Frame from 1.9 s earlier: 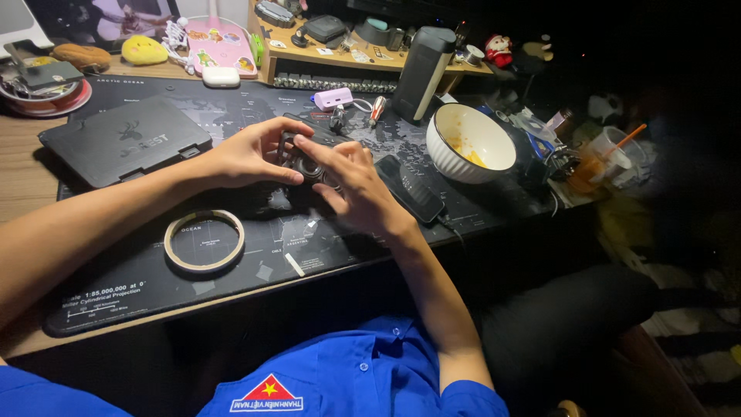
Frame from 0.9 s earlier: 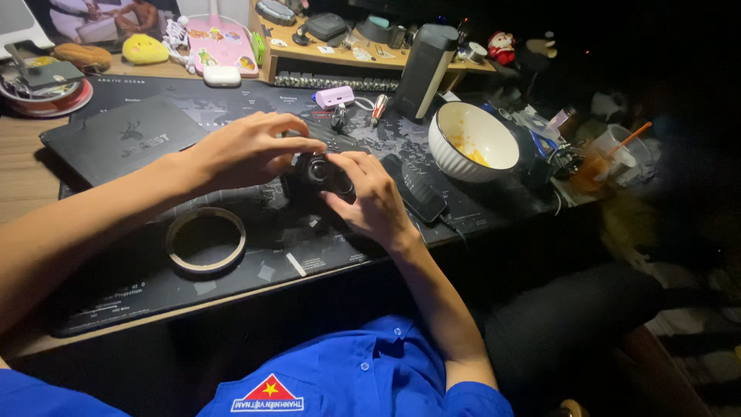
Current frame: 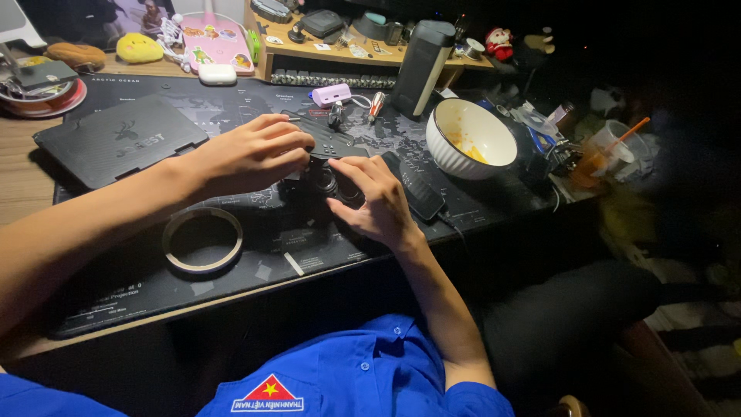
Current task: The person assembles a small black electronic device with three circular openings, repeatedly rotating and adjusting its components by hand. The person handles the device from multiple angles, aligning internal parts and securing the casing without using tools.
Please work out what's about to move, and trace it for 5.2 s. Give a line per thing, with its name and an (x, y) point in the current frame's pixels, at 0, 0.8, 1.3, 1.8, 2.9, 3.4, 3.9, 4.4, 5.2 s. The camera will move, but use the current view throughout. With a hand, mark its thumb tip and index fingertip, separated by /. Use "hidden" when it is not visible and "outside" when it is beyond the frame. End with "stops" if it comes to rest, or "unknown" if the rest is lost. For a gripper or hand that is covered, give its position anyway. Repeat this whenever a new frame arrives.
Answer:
left hand: (301, 164)/(299, 161) (303, 167)/(304, 156) (287, 160)/(289, 159) (296, 173)/(291, 166) (270, 165)/(281, 161) (268, 165)/(275, 164) (297, 170)/(296, 164) (293, 171)/(292, 163) (298, 156)/(294, 154)
right hand: (331, 201)/(330, 163) (339, 201)/(335, 164) (336, 189)/(337, 149) stops

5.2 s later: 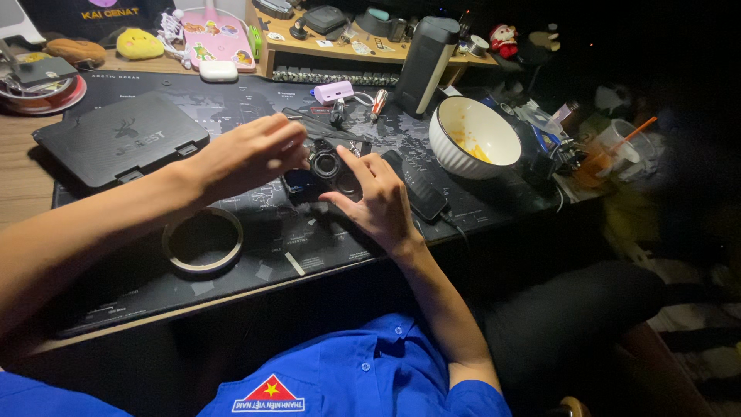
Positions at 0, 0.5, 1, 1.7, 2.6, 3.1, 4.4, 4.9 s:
left hand: (299, 153)/(294, 151) (308, 157)/(293, 149) (303, 163)/(288, 161) (311, 159)/(309, 158) (307, 153)/(296, 150) (317, 146)/(304, 142) (315, 147)/(310, 139) (318, 148)/(306, 146)
right hand: (326, 194)/(337, 149) (328, 192)/(338, 147) (327, 192)/(342, 146) (327, 194)/(343, 148) (324, 195)/(337, 149) (323, 193)/(346, 146) (363, 176)/(353, 153) (355, 184)/(349, 158)

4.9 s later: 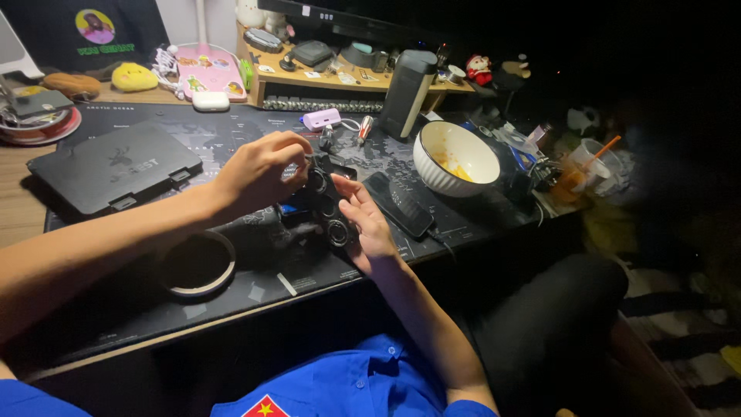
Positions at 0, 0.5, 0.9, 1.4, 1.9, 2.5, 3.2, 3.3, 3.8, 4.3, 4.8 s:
left hand: (306, 170)/(295, 168) (310, 171)/(295, 169) (310, 175)/(301, 173) (303, 176)/(299, 178) (306, 173)/(301, 175) (300, 170)/(302, 174) (303, 176)/(300, 178) (306, 176)/(302, 176) (305, 177)/(300, 182) (300, 180)/(299, 182) (298, 174)/(298, 176)

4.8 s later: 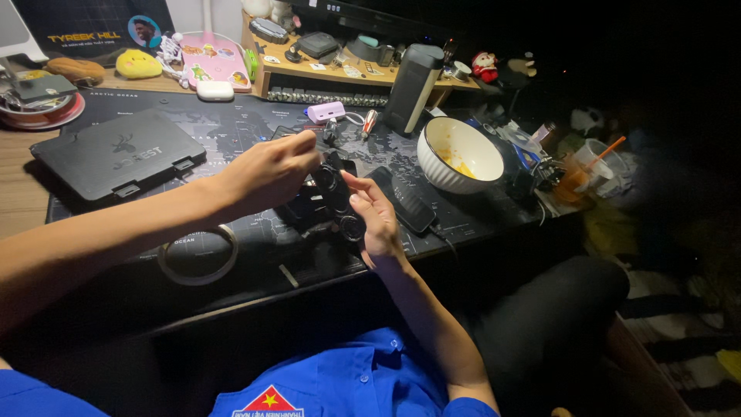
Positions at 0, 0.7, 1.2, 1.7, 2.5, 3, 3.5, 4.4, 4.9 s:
black speaker module with three round drivers: (337, 203) (343, 199) (344, 201) (348, 194) (349, 191) (349, 192) (349, 192) (350, 192) (343, 192)
left hand: (303, 166)/(303, 169) (306, 166)/(303, 166) (300, 182)/(303, 175) (293, 194)/(286, 189) (310, 183)/(307, 176) (306, 180)/(304, 175) (304, 181)/(304, 182) (298, 173)/(293, 173) (293, 184)/(297, 178)
right hand: (354, 195)/(347, 175) (359, 190)/(348, 168) (359, 190)/(343, 170) (364, 178)/(353, 163) stops

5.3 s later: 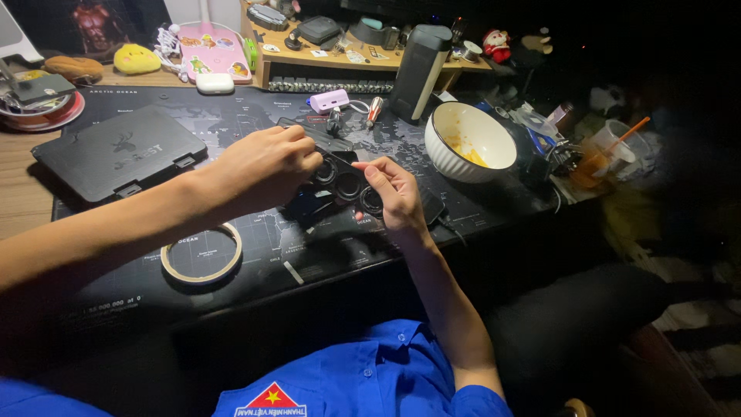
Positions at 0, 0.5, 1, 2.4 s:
black speaker module with three round drivers: (346, 185) (347, 188) (350, 185) (256, 111)
left hand: (297, 177)/(301, 167) (298, 175)/(302, 171) (300, 178)/(312, 143) (269, 158)/(255, 139)
right hand: (370, 167)/(354, 166) (366, 169)/(352, 169) (367, 164)/(355, 166) (265, 180)/(272, 140)

